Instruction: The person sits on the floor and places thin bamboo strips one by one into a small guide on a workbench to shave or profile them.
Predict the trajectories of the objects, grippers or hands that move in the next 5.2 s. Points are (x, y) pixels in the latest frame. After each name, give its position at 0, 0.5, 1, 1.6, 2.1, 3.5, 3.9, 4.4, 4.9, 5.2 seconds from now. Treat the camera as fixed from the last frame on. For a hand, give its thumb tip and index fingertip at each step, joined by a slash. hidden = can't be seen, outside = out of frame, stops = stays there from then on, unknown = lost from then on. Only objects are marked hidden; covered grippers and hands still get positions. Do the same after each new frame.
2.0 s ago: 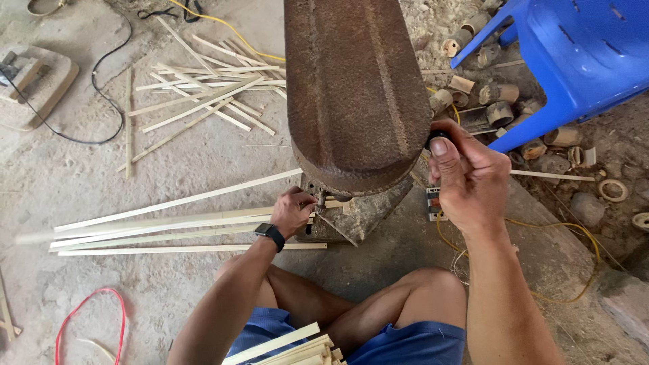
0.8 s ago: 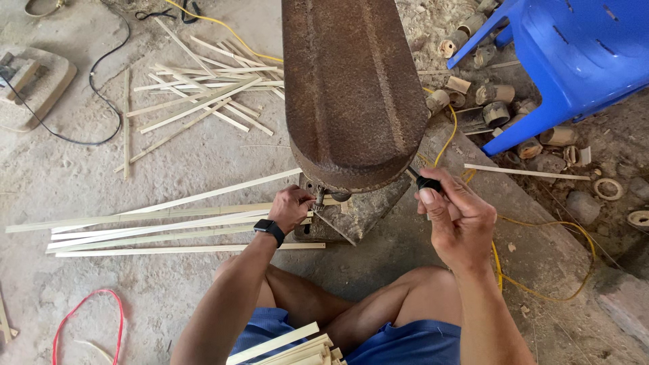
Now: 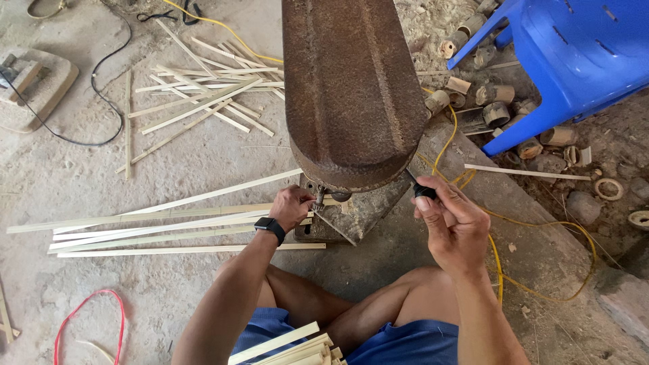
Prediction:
drill press feed lever with black knob: (424, 192) (422, 196) (417, 201) (434, 128) (432, 134) (433, 141) (433, 141) (431, 178) (429, 184) (427, 186)
thin bamboo strip: (172, 214) (173, 214) (173, 215) (175, 223) (183, 203) stops
thin bamboo strip: (274, 344) (274, 344) (274, 344) (274, 344) (274, 344) (183, 217) stops
left hand: (313, 201)/(313, 200) (313, 201)/(313, 201) (313, 201)/(313, 201) (287, 209)/(284, 202) (276, 329)/(278, 329) (309, 204)/(308, 202) stops
right hand: (418, 199)/(421, 178) (416, 203)/(421, 182) (410, 211)/(416, 188) (435, 126)/(427, 115) (433, 134)/(428, 121) (431, 141)/(424, 129) (428, 142)/(422, 130) (428, 182)/(430, 163) (424, 189)/(426, 171) (422, 191)/(425, 172)

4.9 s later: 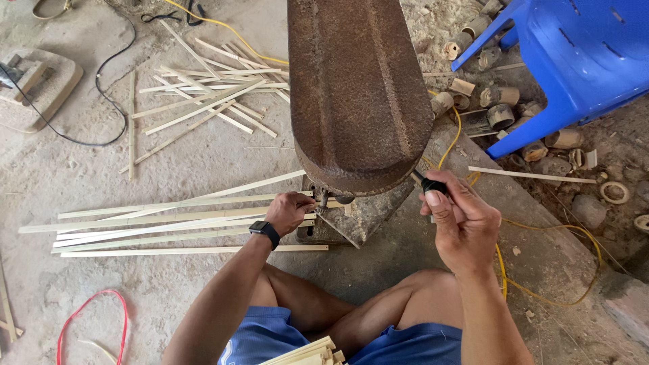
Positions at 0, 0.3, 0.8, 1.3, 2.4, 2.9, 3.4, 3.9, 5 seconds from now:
drill press feed lever with black knob: (433, 187) (431, 188) (431, 191) (429, 194) (421, 203) (433, 142) (437, 112) (435, 122) (433, 123)
thin bamboo strip: (180, 217) (181, 216) (181, 217) (179, 216) (179, 216) (176, 224) (187, 249) stops
left hand: (313, 204)/(314, 203) (312, 204)/(314, 203) (312, 204)/(313, 202) (311, 204)/(313, 202) (311, 203)/(313, 201) (312, 206)/(312, 206) (291, 262)/(286, 245) (277, 343)/(283, 337) (290, 235)/(290, 223)
right hand: (429, 192)/(430, 173) (427, 194)/(429, 174) (425, 197)/(428, 178) (423, 200)/(425, 180) (417, 211)/(419, 190) (436, 149)/(430, 134) (437, 105)/(427, 98) (437, 116)/(425, 106) (436, 120)/(424, 108)

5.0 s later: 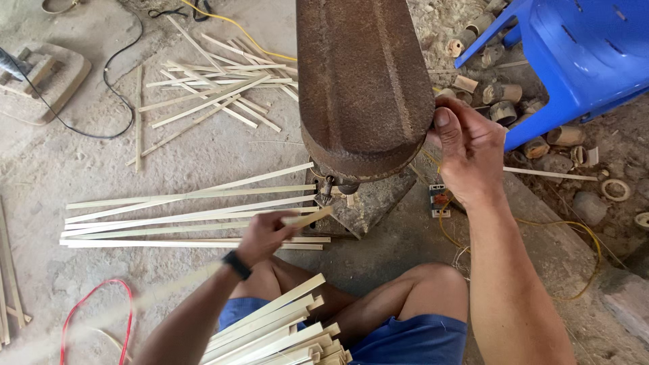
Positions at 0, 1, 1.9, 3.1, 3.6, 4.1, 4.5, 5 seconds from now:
drill press feed lever with black knob: (437, 117) (436, 144) (434, 181) (430, 189) (428, 193) (433, 184) (438, 118) (439, 124)
thin bamboo strip: (177, 285) (181, 218) (183, 217) (183, 217) (182, 218) (179, 220) (181, 221) (187, 220)
thin bamboo strip: (269, 309) (269, 309) (269, 309) (269, 309) (269, 309) (269, 309) (269, 309) (224, 316)
left hand: (294, 229)/(295, 218) (315, 202)/(314, 200) (315, 201)/(314, 198) (315, 201)/(316, 200) (316, 202)/(315, 201) (315, 202)/(315, 201) (291, 206)/(293, 199) (269, 287)/(276, 288)
right hand: (440, 114)/(428, 102) (441, 141)/(431, 131) (430, 183)/(429, 168) (425, 193)/(425, 176) (423, 199)/(423, 180) (426, 191)/(423, 174) (439, 114)/(423, 114) (440, 119)/(430, 109)

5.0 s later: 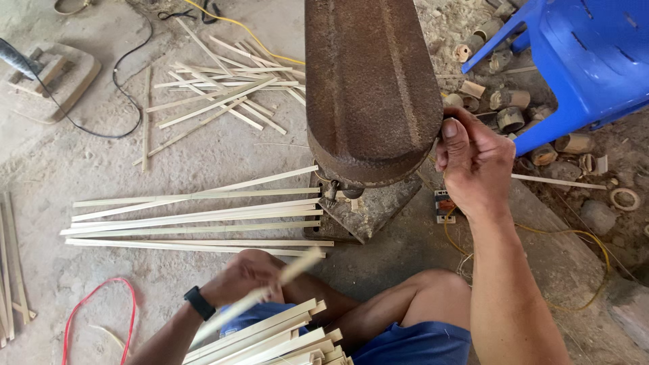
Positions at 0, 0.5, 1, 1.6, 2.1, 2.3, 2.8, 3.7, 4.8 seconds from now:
drill press feed lever with black knob: (445, 126) (442, 125) (444, 124) (449, 135) (443, 174) (443, 179) (441, 183) (436, 189) (443, 105)
thin bamboo strip: (228, 314) (178, 224) (184, 205) (185, 204) (190, 207) (192, 205) (191, 206) (191, 206) (189, 212)
left hand: (272, 286)/(279, 288) (308, 211)/(306, 209) (316, 200)/(313, 197) (319, 200)/(318, 196) (318, 201)/(315, 198) (318, 201)/(316, 197) (318, 200)/(317, 196) (318, 201)/(317, 196) (313, 199)/(311, 196)
right hand: (446, 121)/(437, 111) (443, 125)/(436, 113) (443, 123)/(437, 111) (446, 133)/(439, 121) (438, 179)/(438, 161) (438, 183)/(438, 165) (436, 188)/(437, 170) (430, 195)/(432, 176) (449, 102)/(431, 105)

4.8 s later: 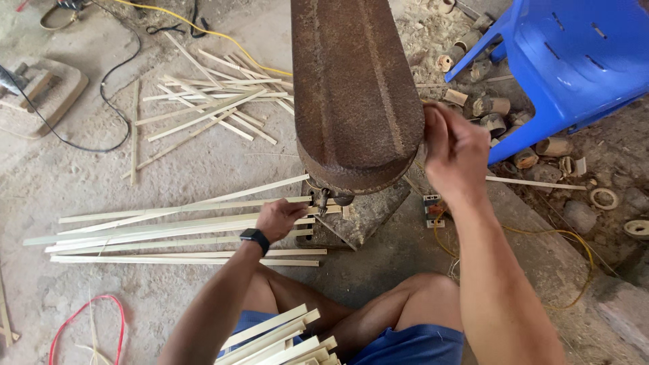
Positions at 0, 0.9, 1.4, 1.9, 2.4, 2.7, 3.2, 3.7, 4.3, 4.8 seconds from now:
drill press feed lever with black knob: (427, 116) (430, 126) (424, 129) (427, 127) (430, 159) (427, 182) (426, 188) (425, 193) (424, 197) (422, 198)
thin bamboo strip: (267, 325) (243, 328) (187, 254) (187, 223) (184, 227) (183, 227) stops
left hand: (306, 209)/(305, 206) (278, 309)/(282, 316) (303, 222)/(303, 219) (314, 212)/(313, 208) stops
right hand: (432, 113)/(416, 115) (431, 120)/(421, 112) (425, 121)/(417, 116) (426, 120)/(419, 114) (431, 159)/(420, 159) (424, 183)/(423, 168) (420, 192)/(421, 175) (421, 197)/(422, 179) (418, 201)/(421, 184) (419, 203)/(420, 186)

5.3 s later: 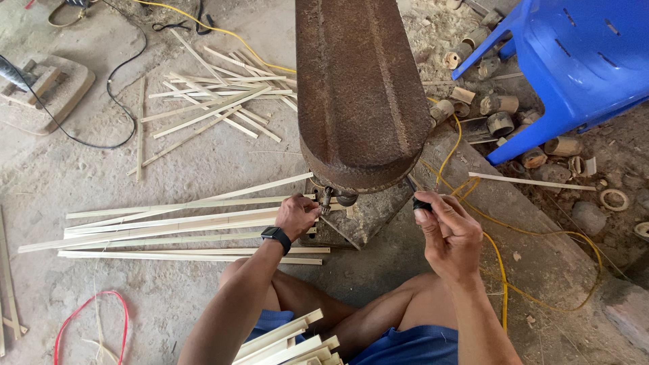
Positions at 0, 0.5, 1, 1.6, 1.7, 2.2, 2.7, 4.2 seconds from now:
drill press feed lever with black knob: (422, 204) (433, 122) (435, 131) (431, 136) (432, 138) (431, 141) (433, 149) (428, 194)
thin bamboo strip: (182, 228) (180, 230) (190, 246) stops
thin bamboo strip: hidden hidden hidden (231, 314) (201, 303) (179, 229) (186, 221) (183, 221)
left hand: (317, 210)/(314, 209) (315, 213)/(311, 212) (282, 284)/(269, 300) (280, 288)/(282, 289) (277, 251)/(282, 247) (313, 209)/(311, 207) stops
right hand: (417, 211)/(420, 193) (438, 120)/(424, 116) (438, 125)/(431, 117) (436, 131)/(432, 122) (438, 130)/(432, 122) (435, 137)/(430, 127) (438, 147)/(430, 136) (425, 196)/(425, 180)

